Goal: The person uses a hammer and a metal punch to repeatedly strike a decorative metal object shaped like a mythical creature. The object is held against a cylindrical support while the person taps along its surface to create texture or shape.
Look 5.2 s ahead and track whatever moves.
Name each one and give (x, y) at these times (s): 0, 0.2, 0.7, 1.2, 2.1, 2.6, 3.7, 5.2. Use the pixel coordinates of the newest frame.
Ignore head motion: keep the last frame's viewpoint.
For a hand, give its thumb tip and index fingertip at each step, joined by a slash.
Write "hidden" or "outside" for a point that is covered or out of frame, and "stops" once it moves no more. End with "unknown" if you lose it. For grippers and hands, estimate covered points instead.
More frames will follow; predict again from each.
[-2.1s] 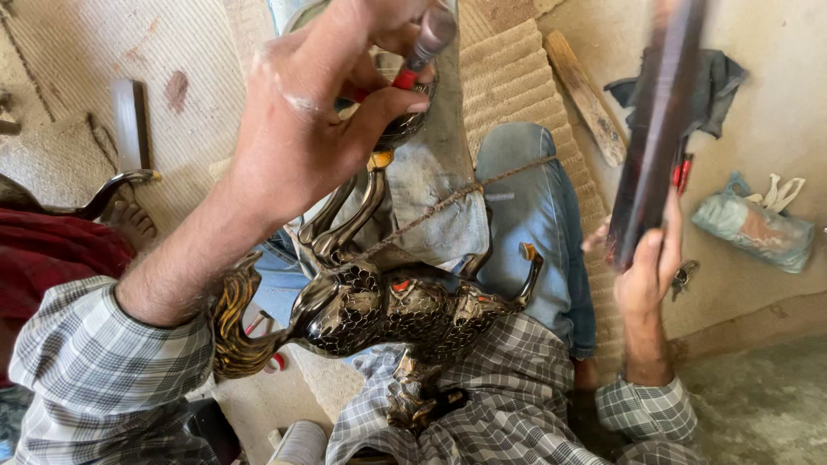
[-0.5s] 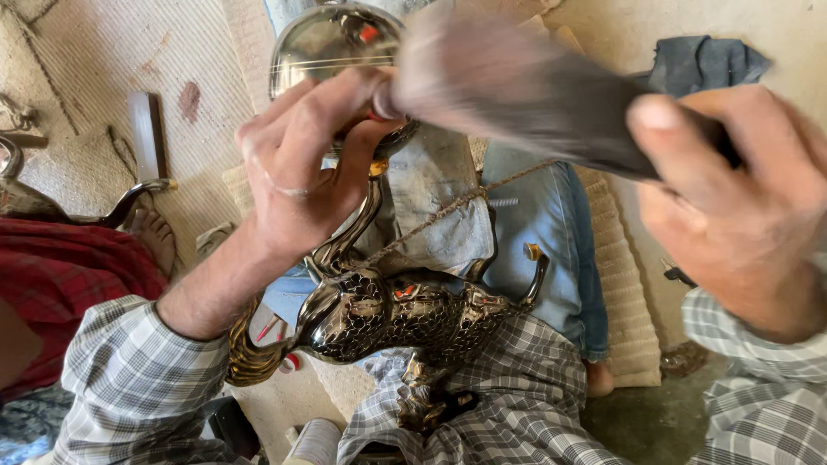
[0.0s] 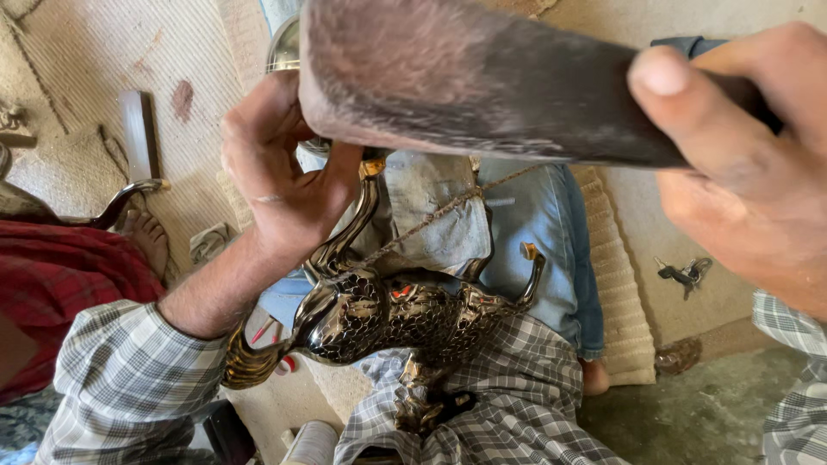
metal punch with red band: (344, 117) (329, 122) (437, 112) (444, 126) (380, 106) hidden hidden (455, 141)
dark wooden mallet stick: (530, 90) (554, 81) (569, 112) (671, 122) (523, 95) (478, 91) (425, 95) (609, 117)
left hand: (359, 119)/(304, 97) (360, 116)/(303, 96) (415, 139)/(458, 84) (429, 149)/(484, 95) (365, 108)/(374, 78) (336, 149)/(307, 112) (334, 139)/(295, 110) (417, 126)/(480, 125)
right hand: (652, 138)/(581, 109) (669, 131)/(610, 91) (606, 154)/(660, 128) (593, 177)/(699, 151) (620, 129)/(619, 102) (624, 122)/(552, 86) (634, 115)/(560, 88) (566, 172)/(651, 131)

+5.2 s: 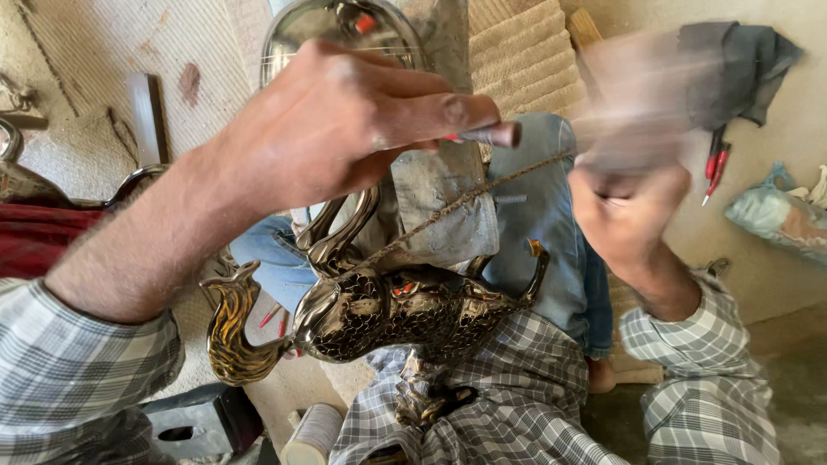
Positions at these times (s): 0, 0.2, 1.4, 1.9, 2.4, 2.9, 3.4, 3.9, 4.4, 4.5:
metal punch with red band: (468, 134) (463, 154) (451, 82) (461, 137) (460, 128) (447, 76) (353, 86) (316, 115) (336, 95) (339, 91)
dark wooden mallet stick: (633, 110) (559, 150) (647, 193) (692, 174) (569, 126) (684, 72) (530, 41) (449, 40) (506, 81) (454, 53)
left hand: (428, 116)/(494, 118) (423, 124)/(498, 139) (446, 111)/(500, 30) (437, 151)/(507, 122) (434, 128)/(505, 110) (401, 86)/(466, 34) (352, 81)/(343, 24) (349, 119)/(218, 102) (350, 116)/(276, 101) (344, 108)/(256, 74)
right hand: (583, 167)/(678, 126) (566, 154)/(618, 141) (560, 185)/(583, 182) (575, 182)/(651, 157) (564, 175)/(615, 139) (628, 123)/(721, 45) (656, 83)/(629, 9) (635, 88)/(610, 47) (633, 101)/(624, 76) (656, 94)/(650, 73)

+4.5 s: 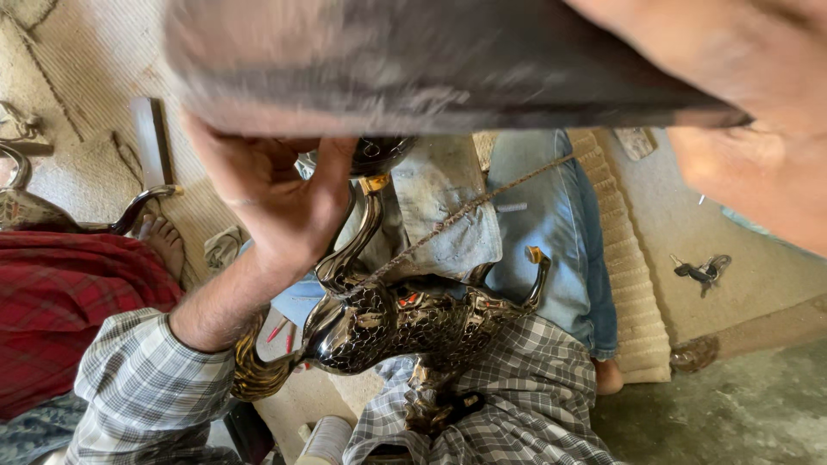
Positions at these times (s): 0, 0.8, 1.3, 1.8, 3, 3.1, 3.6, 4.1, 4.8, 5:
metal punch with red band: (334, 112) (363, 79) (439, 97) (461, 121) (342, 126) (355, 121) (428, 92) (468, 112) (474, 167) (478, 125)
dark wooden mallet stick: (446, 67) (643, 42) (574, 84) (713, 113) (596, 83) (512, 117) (660, 87) (577, 104) (615, 175) (579, 146)
left hand: (341, 126)/(254, 99) (365, 99)/(341, 70) (418, 108)/(460, 49) (426, 153)/(489, 92) (371, 130)/(344, 104) (369, 130)/(329, 96) (403, 105)/(425, 65) (436, 124)/(507, 78) (438, 130)/(512, 150) (456, 132)/(516, 110)
right hand: (646, 99)/(640, 79) (667, 108)/(668, 92) (613, 133)/(693, 41) (594, 170)/(713, 112) (655, 137)/(617, 94) (659, 136)/(608, 95) (630, 137)/(674, 34) (594, 168)/(682, 105) (556, 179)/(613, 152) (553, 188)/(615, 149)

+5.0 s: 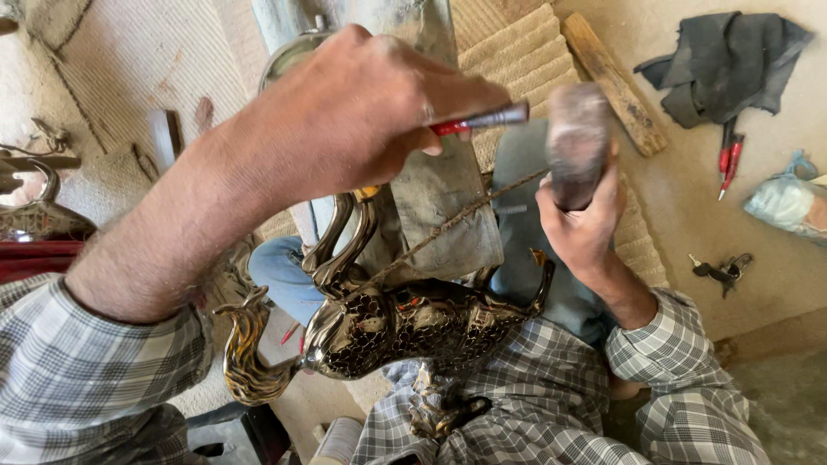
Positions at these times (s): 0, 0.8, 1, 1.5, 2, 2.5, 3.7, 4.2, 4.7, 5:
metal punch with red band: (465, 123) (443, 96) (410, 109) (426, 142) (449, 179) (453, 157) (449, 126) (348, 122) (307, 115) (283, 111)
dark wooden mallet stick: (578, 142) (657, 183) (642, 145) (732, 228) (695, 241) (659, 213) (726, 99) (510, 73) (450, 85) (405, 67)
left hand: (444, 131)/(502, 107) (428, 105)/(463, 70) (408, 119)/(426, 82) (405, 156)/(450, 126) (414, 161)/(488, 176) (418, 148)/(489, 145) (398, 150)/(451, 89) (357, 123)/(345, 86) (340, 157)/(299, 134) (353, 157)/(322, 135)
right hand: (553, 186)/(614, 144) (566, 197)/(644, 168) (562, 199)/(611, 168) (595, 190)/(642, 174) (583, 188)/(627, 176) (582, 181)/(629, 182) (615, 142)/(732, 95) (647, 99)/outside (658, 121)/(562, 62) (666, 105)/(558, 57)

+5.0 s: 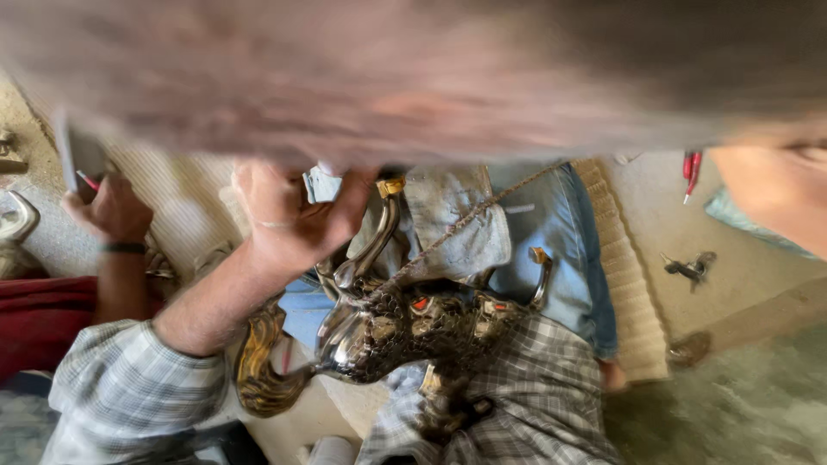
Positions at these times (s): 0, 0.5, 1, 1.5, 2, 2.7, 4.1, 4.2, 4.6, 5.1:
metal punch with red band: (304, 119) (263, 112) (265, 345) (282, 295) (278, 342) (454, 134) (478, 158) (479, 159) (477, 164) (454, 130)
dark wooden mallet stick: (426, 78) (522, 104) (538, 255) (540, 250) (553, 265) (614, 207) (707, 138) (590, 157) (717, 197) (762, 159)
engraved metal horse statue on a ball: (407, 325) (407, 325) (416, 337) (429, 369) (415, 389) (415, 370) stops
left hand: (363, 166)/(338, 144) (298, 132)/(253, 114) (266, 333)/(261, 326) (275, 296)/(265, 295) (300, 325)/(305, 308) (456, 148)/(486, 86) (453, 182)/(514, 120) (460, 179)/(522, 117) (451, 178)/(522, 141) (434, 149)/(480, 89)
right hand: (665, 114)/(584, 68) (636, 148)/(606, 75) (531, 301)/(551, 258) (543, 307)/(560, 270) (543, 315)/(558, 276) (558, 267)/(587, 251) (601, 216)/(706, 157) (586, 220)/(666, 163) (617, 217)/(746, 188) (672, 189)/(782, 137)

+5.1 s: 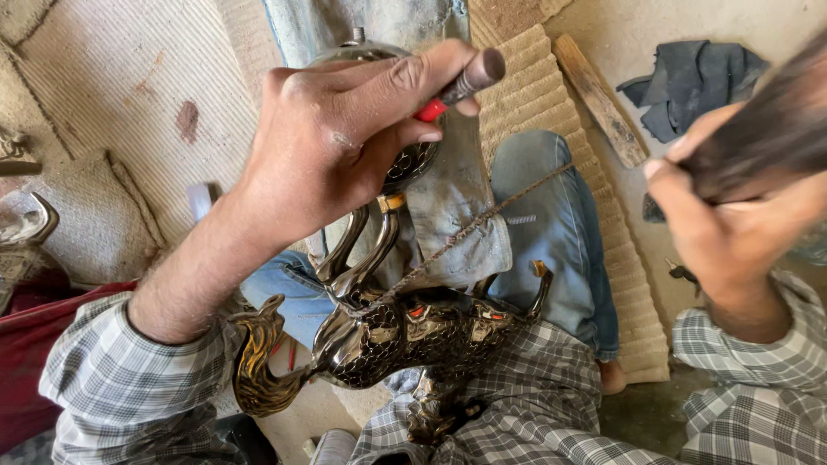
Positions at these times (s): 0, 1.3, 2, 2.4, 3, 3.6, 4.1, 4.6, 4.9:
metal punch with red band: (446, 98) hidden (363, 112) (406, 117) (458, 133) (428, 88) (433, 120) (378, 105) hidden
dark wooden mallet stick: (762, 136) (467, 82) (642, 44) (561, 81) (581, 131) (628, 127) (578, 107) (632, 78) (520, 92)
left hand: (428, 120)/(470, 52) (370, 161)/(306, 123) (393, 123)/(346, 93) (407, 118)/(400, 80) (429, 154)/(487, 99) (428, 114)/(448, 52) (401, 123)/(442, 79) (391, 124)/(380, 80) (355, 136)/(325, 103)
right hand: (671, 169)/(783, 111) (696, 153)/(594, 78) (756, 100)/(736, 80) (676, 132)/(656, 45) (603, 184)/(677, 121) (604, 185)/(674, 130) (646, 154)/(709, 86) (651, 129)/(633, 25) (653, 133)/(575, 45)

